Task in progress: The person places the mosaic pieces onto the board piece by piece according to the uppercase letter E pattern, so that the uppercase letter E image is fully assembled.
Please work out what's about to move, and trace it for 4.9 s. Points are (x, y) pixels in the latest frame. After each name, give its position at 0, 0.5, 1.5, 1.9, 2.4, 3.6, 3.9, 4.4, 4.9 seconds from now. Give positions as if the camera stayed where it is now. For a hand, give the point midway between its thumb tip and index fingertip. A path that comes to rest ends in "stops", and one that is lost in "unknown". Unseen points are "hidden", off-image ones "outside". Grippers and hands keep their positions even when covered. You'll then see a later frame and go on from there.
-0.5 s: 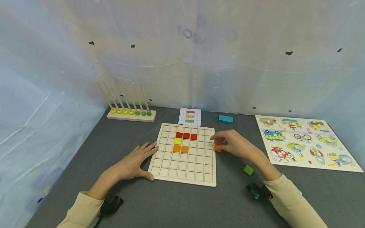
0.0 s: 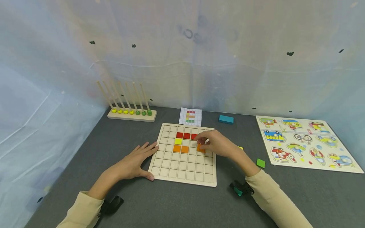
orange square tile: (201, 148) (193, 151) stops
yellow square tile: (241, 148) (241, 148) (240, 149) (239, 149) (241, 153) (200, 150) (185, 152) (175, 157) (175, 157)
right hand: (194, 145) (186, 148) (220, 144) (233, 148) (235, 150) (193, 146) (179, 149) (169, 153) (170, 154)

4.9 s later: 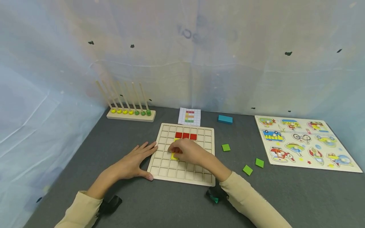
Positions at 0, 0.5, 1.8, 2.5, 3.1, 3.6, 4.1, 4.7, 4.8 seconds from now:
green square tile: (226, 148) hidden (227, 152) (209, 153) (185, 158) (173, 165) stops
right hand: (169, 154) (197, 145) (221, 148) (203, 149) (178, 155) (166, 161) (166, 162) (192, 154) (199, 152)

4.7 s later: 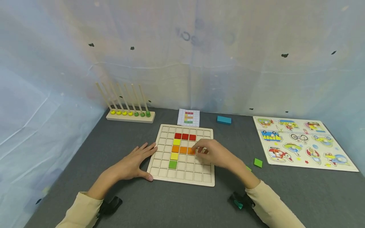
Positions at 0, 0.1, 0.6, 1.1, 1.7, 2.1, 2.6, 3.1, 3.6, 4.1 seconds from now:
green square tile: (249, 168) (249, 168) (249, 168) (246, 170) (243, 168) (233, 163) (214, 162) (194, 163) (183, 163) (181, 166)
right hand: (191, 154) (198, 153) (228, 158) (240, 168) (236, 166) (226, 161) (208, 159) (188, 162) (177, 161) (174, 162)

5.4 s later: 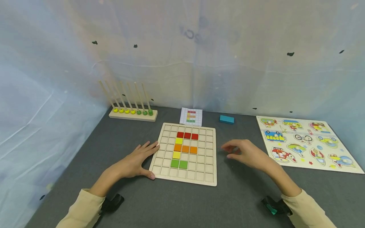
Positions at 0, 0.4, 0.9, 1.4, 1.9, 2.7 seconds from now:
green square tile: hidden (261, 163) (255, 166) (239, 164) (216, 162) (193, 164)
right hand: (223, 154) (254, 159) (250, 163) (233, 160) (209, 159) (186, 161)

